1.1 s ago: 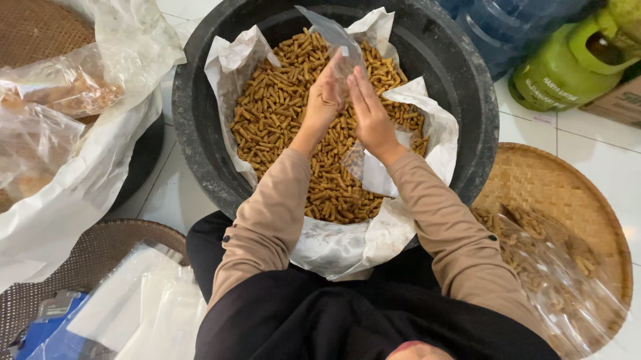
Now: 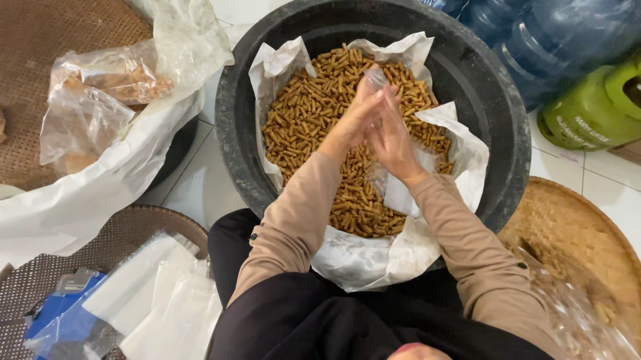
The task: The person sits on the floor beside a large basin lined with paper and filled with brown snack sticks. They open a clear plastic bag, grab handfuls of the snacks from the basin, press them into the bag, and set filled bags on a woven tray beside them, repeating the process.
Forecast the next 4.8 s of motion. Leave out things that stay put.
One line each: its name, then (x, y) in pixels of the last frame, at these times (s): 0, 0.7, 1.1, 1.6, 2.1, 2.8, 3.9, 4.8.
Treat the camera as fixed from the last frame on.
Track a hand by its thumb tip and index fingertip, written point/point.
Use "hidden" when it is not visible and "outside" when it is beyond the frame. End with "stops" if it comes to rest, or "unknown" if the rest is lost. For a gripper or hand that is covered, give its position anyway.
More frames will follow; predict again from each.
clear plastic bag: (376, 82) (305, 61) (330, 59) (331, 65) (319, 67) (317, 69) (307, 75) (311, 67)
handful of brown snack sticks: hidden hidden hidden hidden hidden (355, 21) (301, 80) (298, 96)
left hand: (381, 97)/(373, 70) (258, 84)/(275, 77) (275, 81)/(289, 78) (280, 83)/(297, 83) (275, 95)/(294, 89) (275, 95)/(291, 90) (267, 89)/(293, 63) (270, 100)/(296, 85)
right hand: (369, 123)/(381, 85) (299, 125)/(304, 107) (298, 154)/(299, 136) (312, 209)/(304, 195) (326, 212)/(316, 199) (350, 13)/outside (316, 126)/(320, 123) (321, 206)/(316, 198)

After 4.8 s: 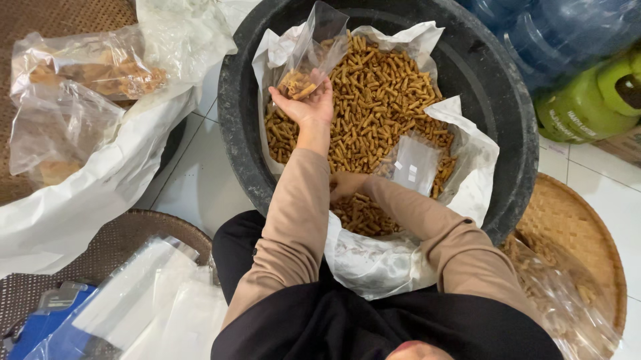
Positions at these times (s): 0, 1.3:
clear plastic bag: (312, 54) (342, 68)
handful of brown snack sticks: (297, 85) (317, 76)
left hand: (269, 90)/(294, 72) (292, 69)/(315, 58)
right hand: (322, 201)/(316, 192) (361, 89)/(355, 56)

